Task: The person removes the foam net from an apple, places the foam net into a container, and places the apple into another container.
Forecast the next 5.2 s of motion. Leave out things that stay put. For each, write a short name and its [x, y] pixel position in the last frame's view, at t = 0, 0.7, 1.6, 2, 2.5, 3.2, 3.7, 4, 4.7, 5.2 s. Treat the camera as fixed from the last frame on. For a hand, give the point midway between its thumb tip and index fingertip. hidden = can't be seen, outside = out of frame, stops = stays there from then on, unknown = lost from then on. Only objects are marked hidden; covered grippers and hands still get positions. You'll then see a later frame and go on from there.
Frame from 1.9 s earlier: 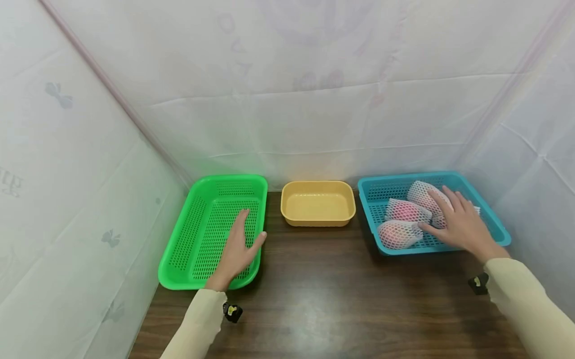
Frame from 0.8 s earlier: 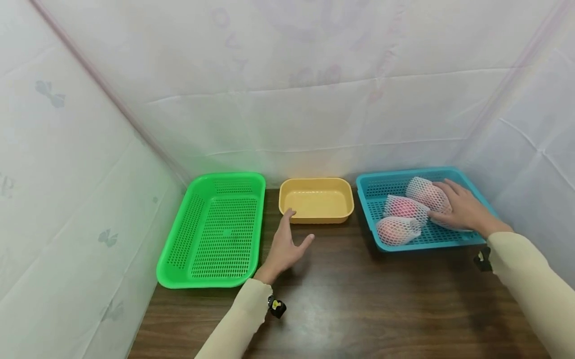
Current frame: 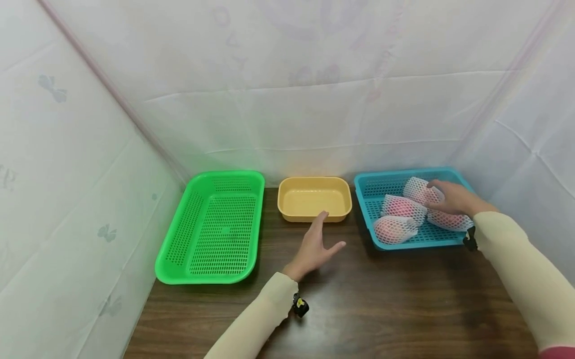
red apple: [426, 194] [426, 194] [422, 193] [420, 192] [421, 192] [422, 191] [426, 184] [428, 182] stops
white foam net: [422, 192] [422, 192] [419, 192] [417, 192] [418, 191] [419, 190] [422, 183] [424, 181] stops
left hand: [329, 227] [352, 231] [372, 232] stops

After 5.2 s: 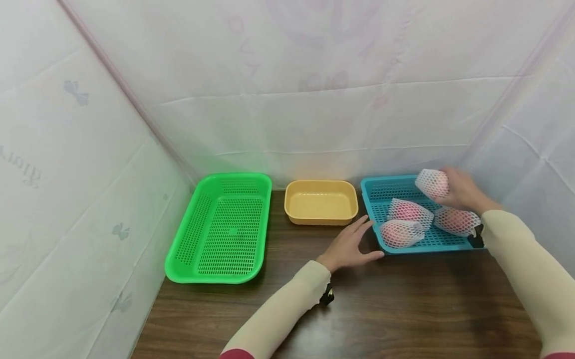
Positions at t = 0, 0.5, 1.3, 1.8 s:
red apple: [437, 184] [432, 188] [416, 195] [405, 200]
white foam net: [433, 183] [428, 187] [412, 194] [402, 199]
left hand: [372, 237] [363, 232] [344, 229] [334, 228]
right hand: [432, 186] [426, 189] [410, 196] [399, 200]

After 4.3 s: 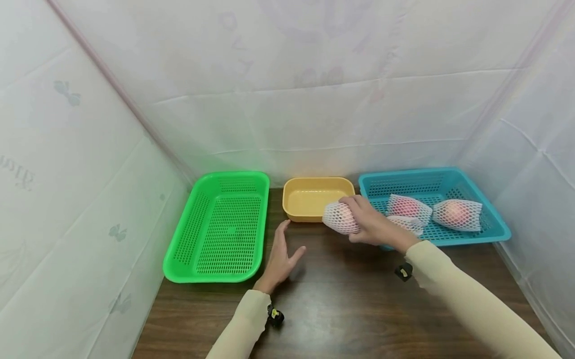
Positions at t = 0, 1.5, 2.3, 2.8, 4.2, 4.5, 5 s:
red apple: [344, 218] [322, 238] [317, 242] [317, 242] [318, 239] [318, 238] [321, 235]
white foam net: [341, 217] [319, 237] [315, 242] [314, 242] [316, 239] [316, 237] [318, 234]
right hand: [337, 219] [315, 238] [312, 242] [311, 243] [311, 241] stops

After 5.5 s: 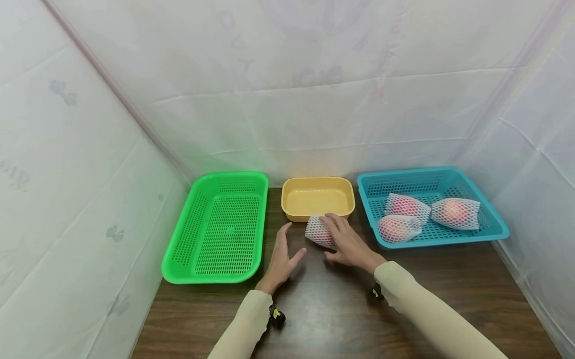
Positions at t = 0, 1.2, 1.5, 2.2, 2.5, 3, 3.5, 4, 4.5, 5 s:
red apple: [324, 233] [334, 232] [336, 232] [337, 234] [338, 235] [337, 234] [336, 234] [333, 235] [326, 237] [323, 239]
white foam net: [322, 231] [331, 231] [333, 231] [337, 233] [339, 234] [339, 233] [339, 234] [337, 233] [330, 236] [328, 237]
left hand: [291, 236] [299, 226] [308, 222] [322, 225] [325, 230] [331, 235] [329, 234] [325, 235] [317, 237] [315, 238]
right hand: [315, 236] [330, 234] [333, 234] [334, 236] [335, 237] [336, 237] [336, 237] [333, 237] [328, 238] [328, 236]

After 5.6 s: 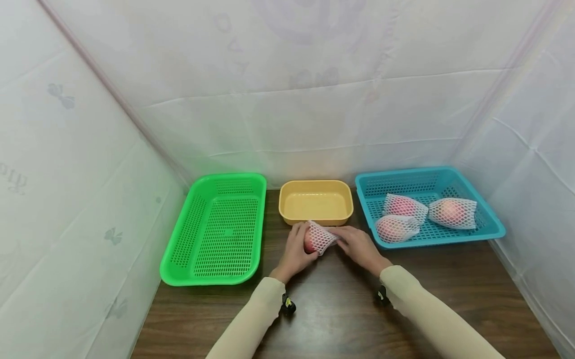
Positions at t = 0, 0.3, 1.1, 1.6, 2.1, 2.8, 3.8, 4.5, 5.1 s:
red apple: [314, 240] [310, 242] [297, 246] stops
white foam net: [321, 237] [320, 238] [318, 234] [315, 221] [307, 202] [305, 195] [297, 198] [299, 202] [301, 202]
left hand: [308, 238] [305, 240] [291, 247] stops
right hand: [325, 235] [325, 235] [323, 229] [319, 211] [315, 204] [304, 198] [297, 204] [297, 208] [299, 209]

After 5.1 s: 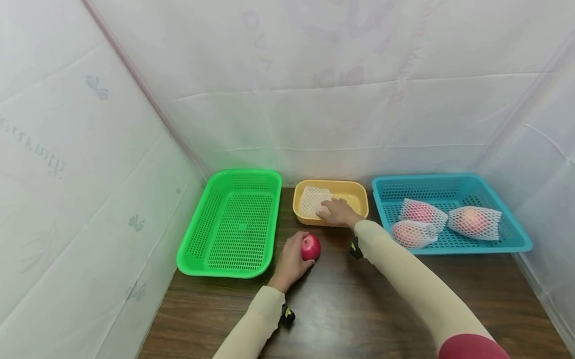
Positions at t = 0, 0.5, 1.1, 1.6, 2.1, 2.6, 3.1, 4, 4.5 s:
red apple: [309, 247] [310, 247] [310, 246] [305, 236] [283, 218] [258, 211] [244, 211] [231, 214] [230, 211]
left hand: [305, 248] [304, 250] [304, 247] [297, 236] [276, 219] [253, 210] [238, 210] [224, 212] [223, 210]
right hand: [313, 209] [310, 217] [307, 225] [303, 227] [292, 227] [277, 229] [269, 231] [261, 233] [261, 233]

